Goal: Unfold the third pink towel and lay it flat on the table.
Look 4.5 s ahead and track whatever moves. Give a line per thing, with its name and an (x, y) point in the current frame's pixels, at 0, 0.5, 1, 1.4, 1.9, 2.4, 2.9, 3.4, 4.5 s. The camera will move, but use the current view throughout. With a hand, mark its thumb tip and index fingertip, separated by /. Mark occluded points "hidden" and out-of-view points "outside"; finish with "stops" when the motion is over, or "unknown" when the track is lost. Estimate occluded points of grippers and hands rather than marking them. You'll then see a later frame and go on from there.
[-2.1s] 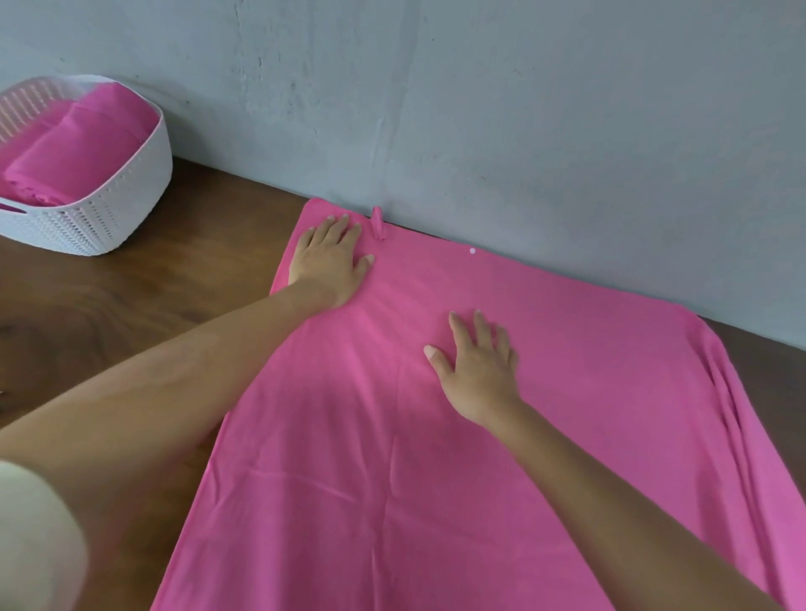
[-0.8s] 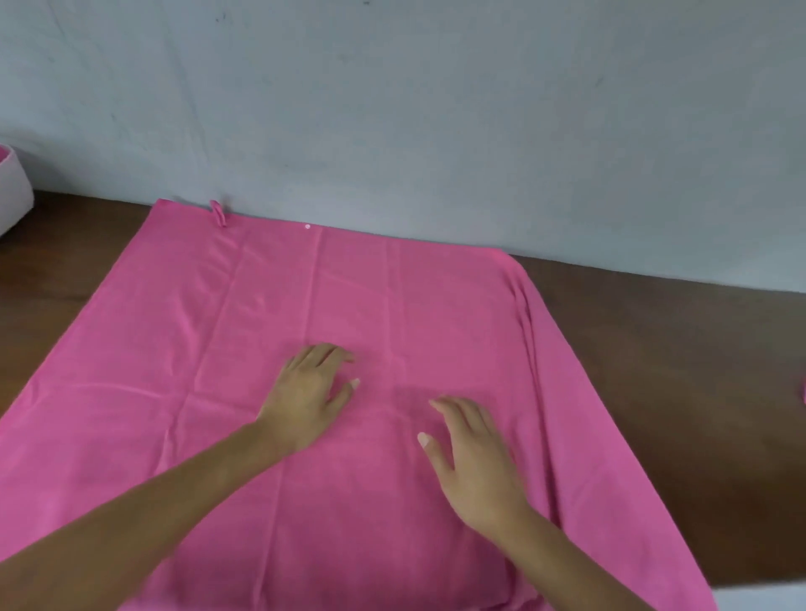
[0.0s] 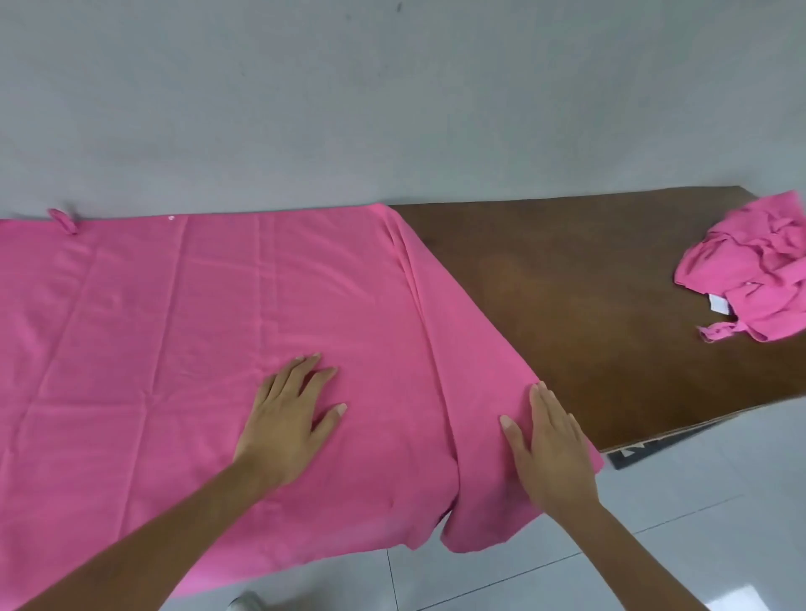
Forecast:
pink towel with white snaps: (239, 397) (243, 379) (270, 357) (291, 358) (325, 366) (369, 366) (389, 365) (393, 372) (409, 367)
left hand: (338, 403)/(331, 371) (339, 403)/(328, 375) (449, 435)/(428, 394) (449, 434)/(428, 386) (450, 434)/(432, 382) (453, 434)/(434, 380) (451, 435)/(435, 379) (453, 434)/(437, 379) (533, 423)/(493, 376)
right hand: (507, 415)/(536, 383) (516, 409)/(548, 382) (535, 422)/(576, 411) (567, 398)/(600, 379) (622, 355)/(641, 338) (648, 326)/(659, 310) (653, 413)/(670, 394) (673, 367)/(678, 336) (706, 371)/(746, 358)

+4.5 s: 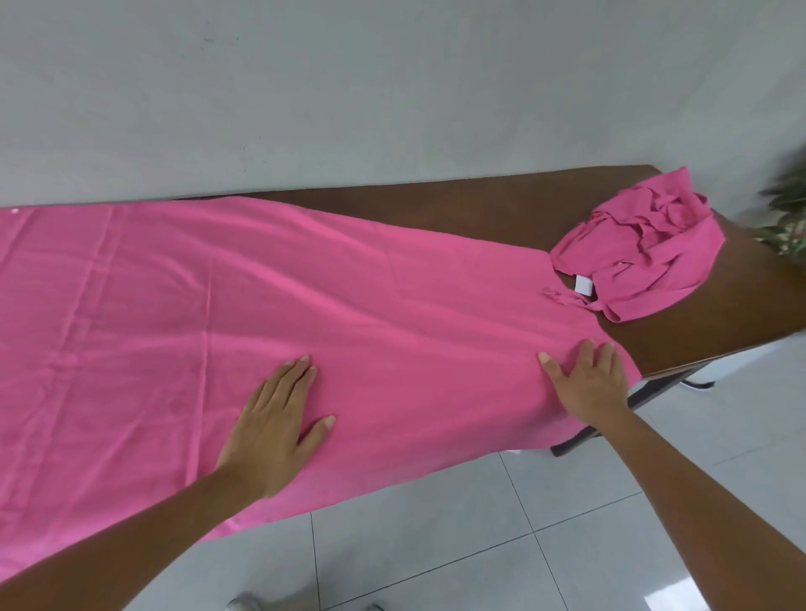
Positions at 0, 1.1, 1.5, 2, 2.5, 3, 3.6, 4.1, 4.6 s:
pink towel with white snaps: (189, 359) (312, 287) (336, 291) (358, 290) (386, 324) (344, 301) (345, 328) (365, 296) (355, 319)
crumpled pink towel: (642, 247) (642, 247) (640, 238) (664, 242) (692, 257) (687, 252) stops
left hand: (329, 414)/(309, 366) (456, 297)/(453, 274) (457, 298)/(451, 281) (464, 263)/(448, 270) (458, 245)/(459, 237) (445, 283)/(449, 286) (424, 261)/(421, 256) (421, 202)/(420, 206) (413, 256)/(405, 265)
right hand: (544, 355)/(594, 340) (555, 302)/(578, 283) (535, 262)/(548, 247) (594, 279)/(588, 267) (639, 299)/(629, 289) (548, 245)/(542, 251) (504, 270)/(505, 265) (526, 205)/(515, 182) (495, 261)/(489, 259)

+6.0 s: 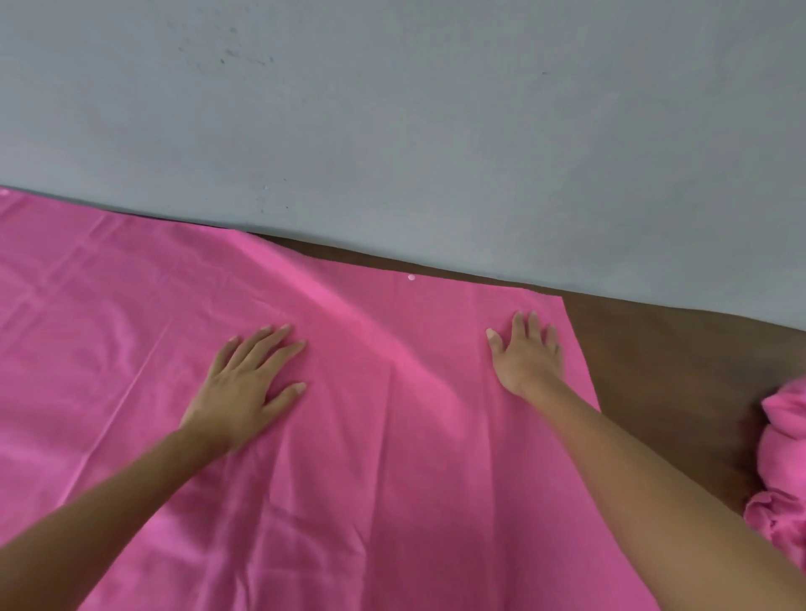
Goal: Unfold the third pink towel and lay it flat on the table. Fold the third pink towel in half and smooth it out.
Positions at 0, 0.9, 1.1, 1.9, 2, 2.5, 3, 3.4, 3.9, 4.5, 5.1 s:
pink towel with white snaps: (227, 460) (216, 437) (219, 426) (295, 409) (304, 404) (376, 412) (406, 464) outside (292, 570) (129, 558) outside
left hand: (299, 384)/(300, 341) (302, 322)/(298, 296) (301, 312)/(306, 279) (454, 430)/(450, 375) (493, 460)/(487, 398) (605, 479)/(618, 471) (592, 475)/(610, 499) (580, 478)/(583, 485) (511, 469)/(501, 465) (366, 468)/(354, 460) (156, 462)/(155, 455)
right hand: (492, 329)/(522, 312) (494, 379)/(522, 355) (493, 437)/(525, 407) outside/(628, 597) outside outside outside outside outside outside outside

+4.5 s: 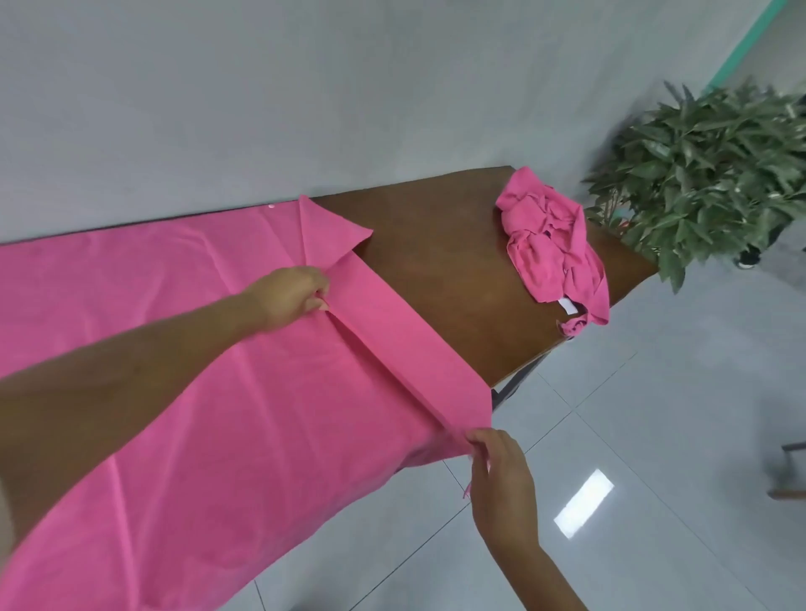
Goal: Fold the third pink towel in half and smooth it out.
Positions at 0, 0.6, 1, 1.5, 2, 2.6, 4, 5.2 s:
pink towel with white snaps: (208, 409) (66, 533) outside outside outside outside outside outside
left hand: (321, 306)/(312, 305) (192, 333)/(189, 329) outside outside unknown
right hand: (477, 450)/(464, 439) (423, 554)/(386, 571) outside outside unknown

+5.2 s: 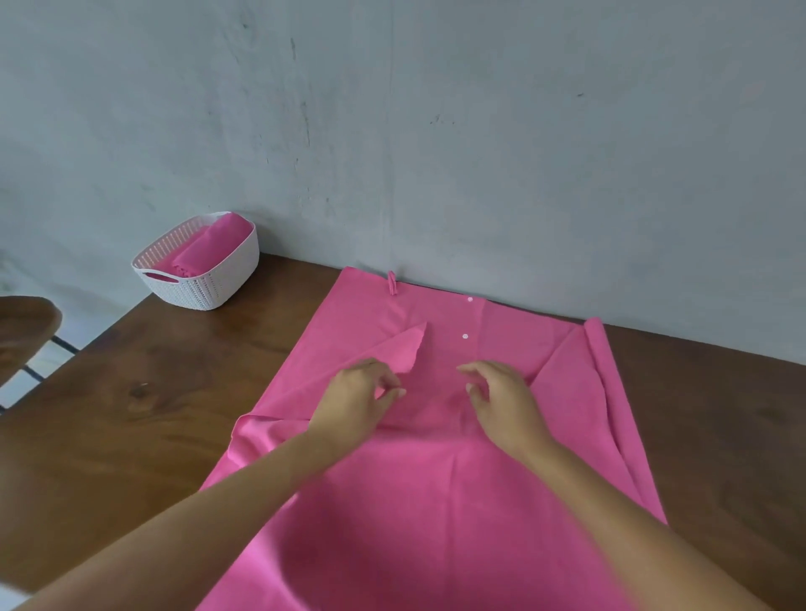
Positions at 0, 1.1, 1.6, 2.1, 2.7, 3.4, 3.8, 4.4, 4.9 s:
pink towel with white snaps: (441, 466) (403, 392) (400, 387) (405, 398) (434, 435) (432, 436) (424, 437) (424, 444) (423, 447)
left hand: (399, 392)/(395, 392) (340, 287)/(338, 286) (359, 276)/(357, 277) (343, 294)/(342, 297) (334, 318)/(333, 323) (337, 321)/(334, 326) stops
right hand: (474, 388)/(458, 372) (388, 318)/(383, 285) (387, 310)/(381, 283) (399, 254)/(396, 240) (506, 340)/(501, 337) (530, 343)/(536, 343) (514, 392)/(520, 395) (508, 371)/(506, 368) (521, 357)/(525, 361)

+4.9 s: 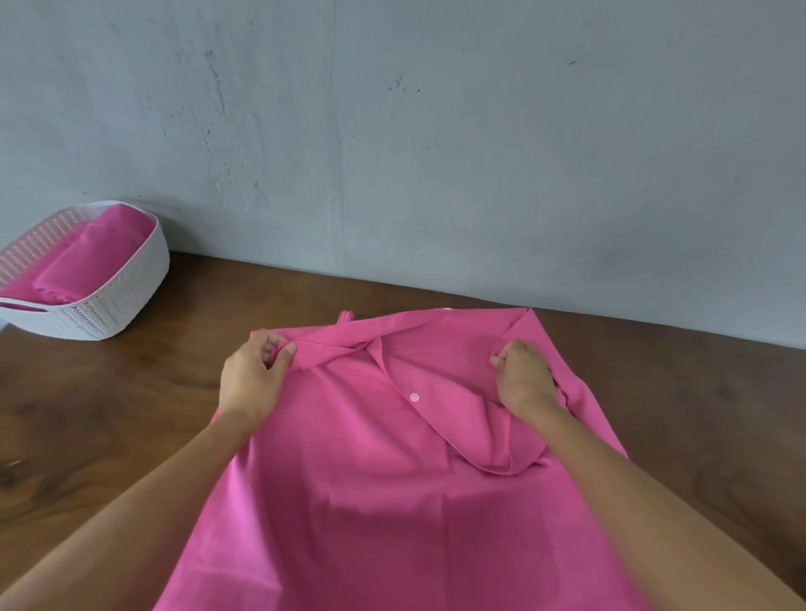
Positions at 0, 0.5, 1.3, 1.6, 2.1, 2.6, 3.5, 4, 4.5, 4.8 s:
pink towel with white snaps: (403, 479) (406, 482) (414, 546) (401, 587) outside outside outside outside outside outside
left hand: (289, 346)/(285, 353) (278, 340)/(272, 341) (208, 350)/(204, 352) (172, 415)/(168, 420) (40, 582)/(43, 595) outside outside outside outside outside
right hand: (497, 360)/(500, 363) (622, 369)/(588, 361) (674, 417)/(675, 416) (656, 480)/(657, 485) outside outside outside outside outside outside

